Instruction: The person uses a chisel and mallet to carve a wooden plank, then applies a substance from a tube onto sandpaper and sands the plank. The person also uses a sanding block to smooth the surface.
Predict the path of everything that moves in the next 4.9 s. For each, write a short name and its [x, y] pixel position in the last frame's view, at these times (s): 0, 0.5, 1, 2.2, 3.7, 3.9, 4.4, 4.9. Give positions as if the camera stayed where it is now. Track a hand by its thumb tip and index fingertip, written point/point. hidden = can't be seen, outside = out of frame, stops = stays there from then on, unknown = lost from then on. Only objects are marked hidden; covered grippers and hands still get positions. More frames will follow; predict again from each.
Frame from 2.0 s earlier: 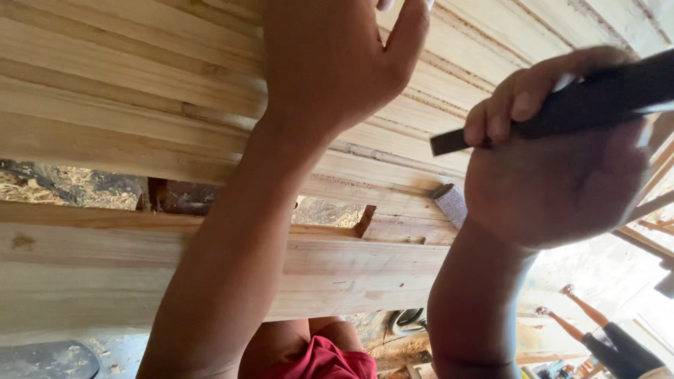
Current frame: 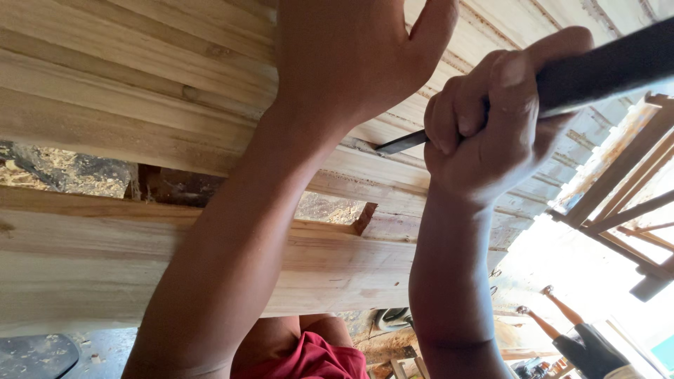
chisel with black handle: [542, 93] [543, 69] [543, 189] [523, 75] [455, 260] [464, 262] [452, 266] [461, 256]
right hand: [512, 61]/[522, 80] [560, 23]/[543, 53] [547, 170]/[537, 161] [503, 37]/[514, 59] [456, 291]/[463, 237] [442, 257]/[459, 234] [451, 274]/[453, 247] [452, 219]/[460, 222]

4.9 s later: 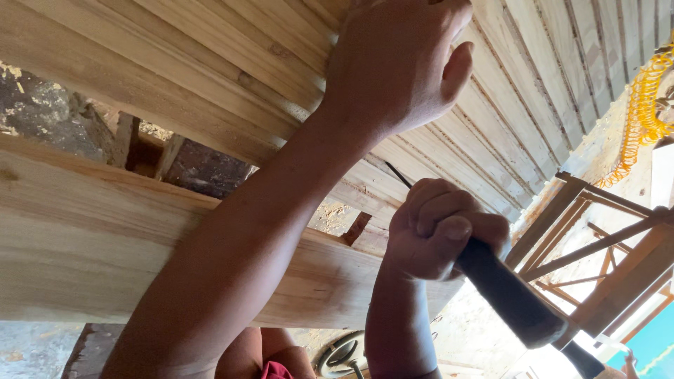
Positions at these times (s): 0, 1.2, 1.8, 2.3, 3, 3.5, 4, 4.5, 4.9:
chisel with black handle: [463, 251] [492, 243] [506, 191] [494, 215] [510, 150] [478, 224] [497, 123] [485, 90] [515, 170]
left hand: [469, 48]/[451, 30] [469, 50]/[447, 35] [467, 54]/[446, 42] [469, 51]/[452, 28] [462, 40]/[447, 29] [460, 32]/[448, 33] [457, 34]/[446, 28] outside outside
right hand: [461, 216]/[460, 224] [495, 223]/[483, 224] [499, 157]/[492, 181] [495, 186]/[491, 202] [515, 113]/[495, 151] [476, 186]/[470, 200] [488, 84]/[477, 120] [472, 56]/[467, 91] [514, 132]/[499, 165]

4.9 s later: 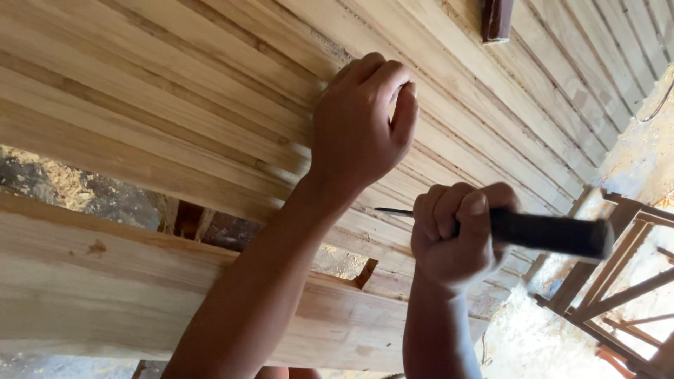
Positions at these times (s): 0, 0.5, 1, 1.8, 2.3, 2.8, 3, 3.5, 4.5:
chisel with black handle: [484, 224] [458, 261] [464, 218] [458, 159] [502, 200] [444, 283] [434, 293] [446, 266] [450, 264]
right hand: [478, 192]/[472, 219] [456, 233]/[450, 245] [453, 185]/[454, 206] [443, 127]/[443, 161] [496, 169]/[489, 206] [441, 257]/[440, 268] [434, 274]/[434, 277] [439, 229]/[442, 243] [440, 227]/[443, 243]

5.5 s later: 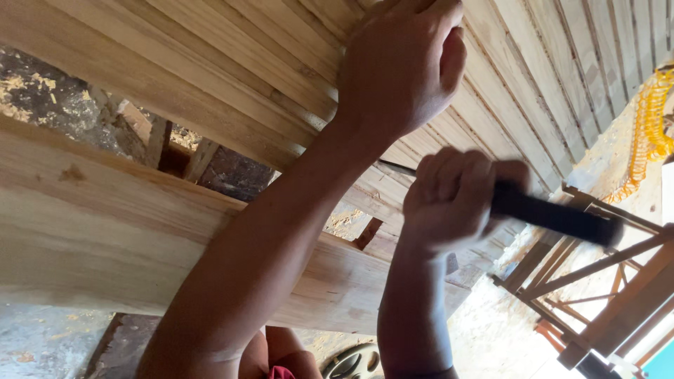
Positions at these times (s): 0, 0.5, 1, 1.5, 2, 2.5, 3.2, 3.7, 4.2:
chisel with black handle: [492, 198] [494, 221] [493, 195] [491, 113] [546, 163] [499, 184] [510, 131] [555, 207] [485, 221]
left hand: [456, 35]/[448, 25] [454, 31]/[446, 26] [456, 29]/[445, 30] [454, 30]/[444, 28] [455, 24]/[446, 28] [455, 24]/[446, 28] outside outside/[417, 0] [420, 30]/[411, 36]
right hand: [480, 156]/[477, 181] [503, 189]/[488, 209] [483, 160]/[478, 185] [481, 78]/[478, 114] [561, 132]/[536, 168] [496, 145]/[485, 174] [505, 90]/[495, 130] [602, 179]/[547, 206] [564, 314]/[470, 217]

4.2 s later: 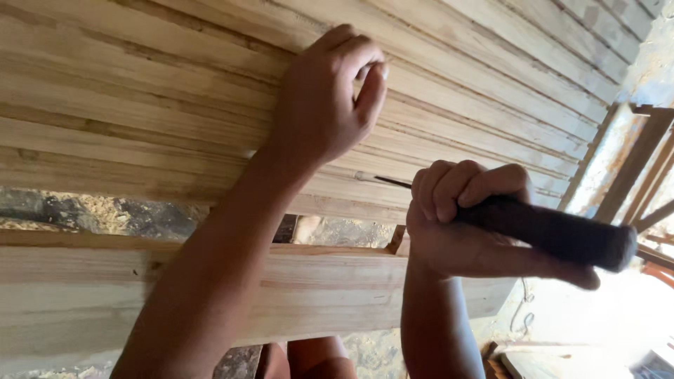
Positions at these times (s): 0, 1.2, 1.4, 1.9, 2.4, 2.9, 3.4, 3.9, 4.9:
chisel with black handle: [484, 213] [428, 245] [439, 225] [456, 148] [445, 111] [497, 146] [447, 219] [448, 161] [485, 126]
right hand: [578, 285]/[468, 213] [477, 329]/[419, 230] [503, 306]/[423, 215] [564, 180]/[433, 160] [542, 92]/[432, 128] [641, 171]/[488, 163] [522, 296]/[431, 211] [547, 204]/[421, 170] [593, 120]/[471, 138]

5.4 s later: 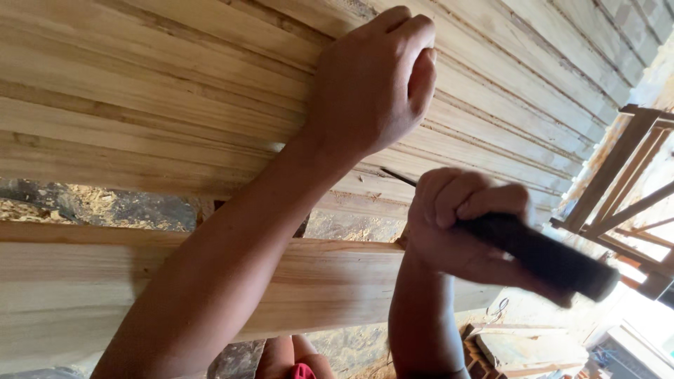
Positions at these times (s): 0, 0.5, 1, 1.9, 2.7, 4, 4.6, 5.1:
chisel with black handle: [487, 225] [420, 275] [416, 272] [498, 164] [446, 257] [494, 128] [493, 198] [502, 160]
left hand: [429, 51]/[418, 52] [425, 55]/[420, 53] [428, 55]/[420, 56] [426, 57]/[419, 56] [427, 59]/[420, 56] [422, 65]/[415, 59] [423, 59]/[417, 55] [425, 58]/[416, 57]
right hand: [569, 309]/[475, 218] [380, 243]/[407, 260] [383, 268]/[403, 256] [476, 152]/[483, 162] [430, 243]/[434, 245] [471, 108]/[480, 135] [482, 178]/[488, 191] [478, 136]/[488, 154]

